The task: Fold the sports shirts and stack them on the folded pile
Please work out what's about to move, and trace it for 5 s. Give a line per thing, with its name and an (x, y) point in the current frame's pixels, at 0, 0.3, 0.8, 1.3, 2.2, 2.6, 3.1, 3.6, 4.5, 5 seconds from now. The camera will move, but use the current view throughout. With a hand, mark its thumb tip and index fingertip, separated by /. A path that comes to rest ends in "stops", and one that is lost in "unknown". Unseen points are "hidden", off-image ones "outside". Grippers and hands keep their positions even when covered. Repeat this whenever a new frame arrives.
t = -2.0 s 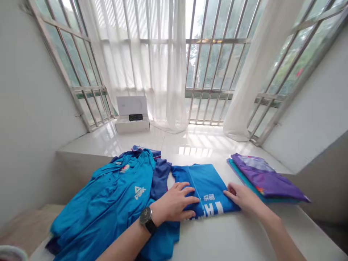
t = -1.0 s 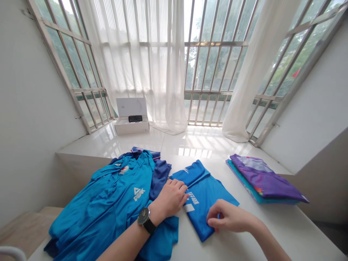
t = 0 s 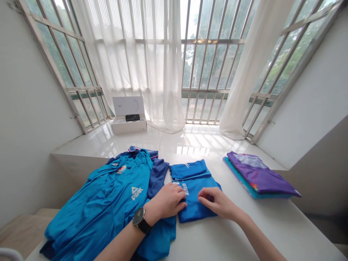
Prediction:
left hand: (187, 206)/(185, 202) (189, 216)/(187, 204) (193, 227)/(186, 208) (188, 218)/(185, 207) (190, 203)/(187, 190) (184, 197)/(182, 198) (184, 187)/(179, 195) (182, 184)/(176, 192) (177, 185)/(173, 189) (175, 182)/(172, 187)
right hand: (199, 197)/(199, 203) (199, 199)/(203, 203) (199, 199)/(203, 202) (199, 199)/(202, 202) (203, 196)/(201, 199) (208, 199)/(211, 202) (212, 190)/(213, 196) (210, 189)/(215, 194) (209, 188)/(219, 196) (210, 185)/(218, 193)

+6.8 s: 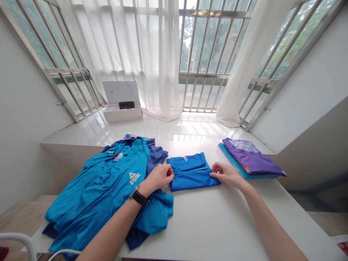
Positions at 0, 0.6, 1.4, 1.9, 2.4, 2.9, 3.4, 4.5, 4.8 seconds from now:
royal blue sports shirt: (191, 172) (196, 179) (194, 179) (196, 180) (196, 181) (197, 180) (197, 180) (194, 179) (193, 179)
left hand: (174, 176)/(172, 177) (183, 188)/(185, 184) (175, 175)/(179, 177) (177, 173)/(176, 171) (176, 172)/(177, 166) (178, 171)/(176, 165) (182, 171)/(181, 168) (176, 169)/(175, 169) (175, 170)/(173, 170)
right hand: (210, 173)/(213, 172) (203, 172)/(201, 174) (199, 187)/(197, 187) (210, 165)/(212, 170) (207, 167)/(215, 175) (208, 171)/(216, 175) (206, 168)/(210, 170) (212, 171)/(205, 169) (213, 168)/(205, 169)

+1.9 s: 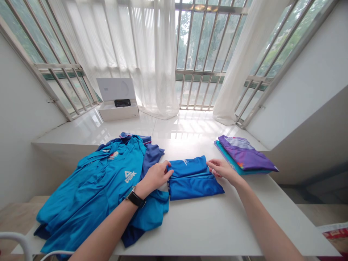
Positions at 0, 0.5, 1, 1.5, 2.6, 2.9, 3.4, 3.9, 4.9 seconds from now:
left hand: (173, 171)/(171, 168) (172, 170)/(173, 164) (173, 169)/(172, 162) (178, 168)/(177, 166) (172, 167)/(171, 167) (171, 168)/(169, 168) (172, 170)/(169, 169) (170, 168)/(170, 167) (170, 174)/(180, 171)
right hand: (206, 162)/(208, 168) (202, 164)/(211, 172) (204, 168)/(211, 172) (201, 165)/(206, 167) (208, 168)/(201, 167) (208, 165)/(201, 166) (208, 165)/(202, 166) (206, 164)/(203, 167) (192, 168)/(191, 159)

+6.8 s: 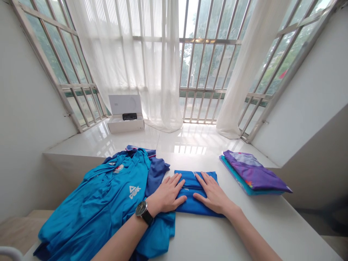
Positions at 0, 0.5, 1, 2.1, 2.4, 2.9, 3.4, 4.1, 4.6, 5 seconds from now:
left hand: (187, 198)/(186, 181) (184, 197)/(179, 187) (185, 200)/(177, 193) (184, 199)/(180, 197) (183, 193)/(178, 194) (180, 190)/(174, 198) (179, 184)/(173, 192) (182, 189)/(173, 196) stops
right hand: (194, 194)/(196, 174) (199, 193)/(200, 173) (199, 201)/(201, 192) (206, 201)/(210, 199) (212, 195)/(217, 199) (209, 192)/(214, 194) (207, 188)/(214, 192) stops

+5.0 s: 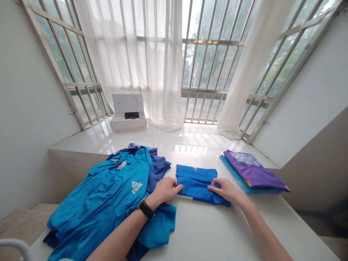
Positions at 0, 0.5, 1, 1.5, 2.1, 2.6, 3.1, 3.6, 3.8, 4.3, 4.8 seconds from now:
royal blue sports shirt: (199, 185) (198, 185) (198, 184) (198, 184) (198, 183) (196, 183) (195, 183) (194, 186) (195, 188) (195, 191) (195, 192)
left hand: (182, 185)/(175, 193) (180, 183)/(174, 191) (179, 184)/(173, 191) (180, 183)/(171, 189) (189, 193)/(186, 177) (191, 196)/(186, 177) (189, 195)/(185, 181) (193, 194)/(190, 177) (192, 198)/(191, 181) (191, 198)/(191, 183) (199, 196)/(195, 177)
right hand: (207, 186)/(213, 191) (207, 185)/(214, 189) (210, 187)/(219, 192) (210, 185)/(220, 192) (209, 185)/(221, 193) (204, 178)/(205, 176) (193, 188)/(193, 175) (193, 192)/(192, 178) (192, 190)/(191, 177) (193, 189)/(191, 175) (195, 185)/(194, 173)

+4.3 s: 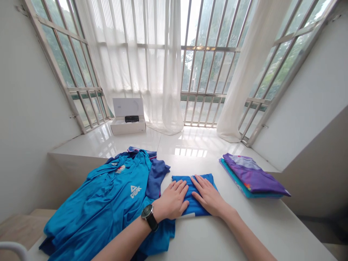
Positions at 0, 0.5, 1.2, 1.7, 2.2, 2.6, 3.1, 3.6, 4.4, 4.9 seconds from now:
left hand: (190, 202)/(191, 187) (198, 200)/(195, 181) (199, 199)/(191, 179) unknown
right hand: (193, 193)/(191, 179) (195, 189)/(194, 177) (200, 185)/(206, 175) (198, 192)/(196, 178) (196, 193)/(196, 177) (197, 191)/(200, 177) (195, 189)/(198, 177) (193, 192)/(189, 181) (193, 194)/(190, 182) (199, 190)/(201, 177)

